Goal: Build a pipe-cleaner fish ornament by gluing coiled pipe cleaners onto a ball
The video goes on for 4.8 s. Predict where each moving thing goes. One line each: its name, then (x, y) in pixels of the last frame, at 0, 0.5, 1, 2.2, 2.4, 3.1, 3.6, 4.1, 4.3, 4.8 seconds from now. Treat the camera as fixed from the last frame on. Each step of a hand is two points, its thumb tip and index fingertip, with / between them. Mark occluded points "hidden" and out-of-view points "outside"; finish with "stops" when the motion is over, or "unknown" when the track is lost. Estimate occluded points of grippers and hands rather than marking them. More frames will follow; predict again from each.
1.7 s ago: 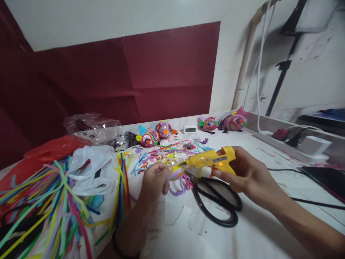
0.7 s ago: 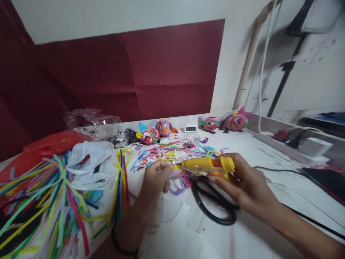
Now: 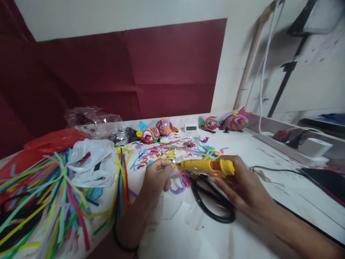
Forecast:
yellow hot glue gun: (209, 166) (210, 167) (209, 167) (212, 163) (213, 163) (216, 177) (209, 182) (210, 185) stops
ball wrapped in coiled pipe cleaners: (176, 171) (176, 171) (175, 170) (177, 168) (177, 168) (173, 163) (174, 167) (173, 168) (173, 169) (177, 170)
left hand: (174, 165)/(171, 169) (175, 164)/(171, 170) (174, 164)/(171, 170) (174, 164)/(168, 171) (173, 164)/(166, 171) (166, 161)/(160, 167) (171, 164)/(163, 171) (172, 167)/(165, 172) (173, 168)/(166, 172) (175, 166)/(170, 170)
right hand: (214, 175)/(215, 164) (217, 174)/(215, 165) (216, 175)/(215, 167) (218, 173)/(219, 161) (217, 172)/(220, 160) (221, 191)/(214, 179) (195, 163)/(191, 153) (178, 167)/(170, 154) (179, 169)/(172, 155) (180, 168)/(176, 151)

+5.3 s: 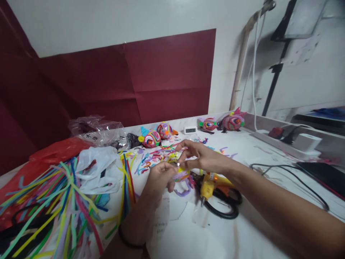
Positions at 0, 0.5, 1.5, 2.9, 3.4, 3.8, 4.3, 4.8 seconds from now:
ball wrapped in coiled pipe cleaners: (181, 172) (181, 172) (180, 169) (182, 162) (179, 165) (188, 140) (193, 137) (174, 167)
left hand: (178, 168)/(173, 172) (177, 166)/(176, 169) (175, 164)/(171, 169) (170, 157)/(171, 162) (168, 159)/(166, 167) (164, 158)/(162, 155) (173, 161)/(166, 154) (182, 174)/(171, 151)
right hand: (183, 169)/(177, 153) (183, 167)/(182, 152) (181, 161)/(180, 149) (188, 150)/(191, 139) (185, 153)/(188, 143) (195, 135)/(200, 129) (204, 124)/(199, 126) (181, 157)/(187, 149)

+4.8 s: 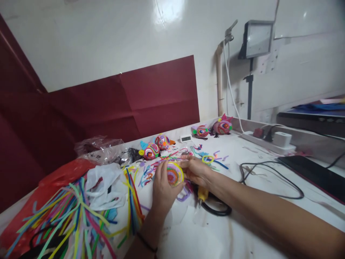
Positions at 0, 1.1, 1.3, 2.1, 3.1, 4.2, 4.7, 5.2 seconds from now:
small bunch of colored pipe cleaners: (133, 196) (133, 196) (133, 196) (133, 196) (133, 196) (133, 196) (133, 196) (137, 205)
left hand: (180, 181)/(169, 161) (181, 181)/(172, 163) (179, 180)/(172, 163) (173, 182)/(165, 163) (177, 183)/(168, 164) (137, 180)/(140, 174) (154, 186)/(155, 181) (137, 189)/(134, 184)
right hand: (178, 166)/(182, 157) (178, 166)/(183, 159) (176, 167)/(181, 161) (182, 158)/(184, 156) (182, 158)/(184, 156) (192, 142)/(193, 142) unknown

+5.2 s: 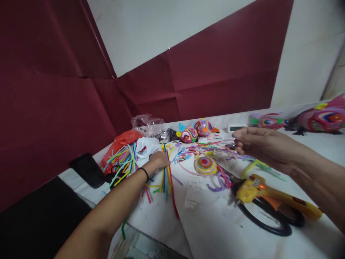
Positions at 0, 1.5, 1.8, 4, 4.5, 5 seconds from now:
small bunch of colored pipe cleaners: (168, 173) (148, 132) (169, 151) (172, 154) stops
white plastic bag: (147, 150) (148, 153) (153, 148) (142, 151) (141, 144) (141, 144)
left hand: (170, 161)/(167, 157) (152, 127)/(152, 123) (168, 147)/(167, 138) (132, 156)/(134, 153) (161, 153)/(165, 154) (207, 163)/(213, 164)
right hand: (232, 139)/(235, 138) (225, 148)/(227, 146) (222, 149)/(225, 147) (217, 153)/(221, 154) (204, 185)/(200, 190) (201, 198)/(210, 208)

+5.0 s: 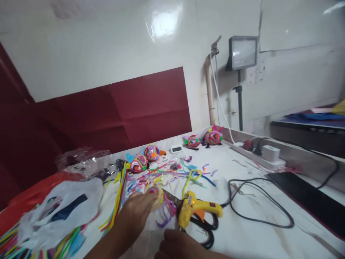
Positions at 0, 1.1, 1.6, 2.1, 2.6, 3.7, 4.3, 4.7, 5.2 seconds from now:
small bunch of colored pipe cleaners: (119, 196) (117, 191) (110, 207) hidden hidden (95, 207) (104, 207) (105, 210) (106, 217)
left hand: (151, 202)/(157, 200) (126, 187)/(121, 181) (123, 190)/(121, 189) unknown

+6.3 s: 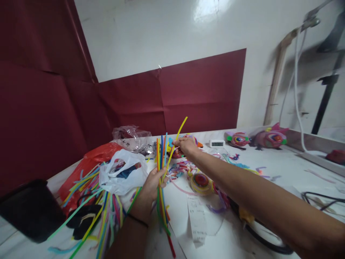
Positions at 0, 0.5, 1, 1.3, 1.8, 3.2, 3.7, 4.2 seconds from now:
small bunch of colored pipe cleaners: (162, 183) (162, 182) (162, 186) (163, 189) (187, 212) (187, 212) hidden hidden
single yellow pipe cleaner: (171, 153) (190, 126) (217, 134) (236, 147) (256, 139) (185, 162) (189, 157) (208, 148)
right hand: (171, 140)/(172, 141) (195, 116)/(193, 118) (219, 127)/(219, 127) (236, 140)/(236, 141) (250, 140)/(244, 140) (238, 149)/(234, 154) (236, 147)/(232, 149) (238, 146)/(233, 147)

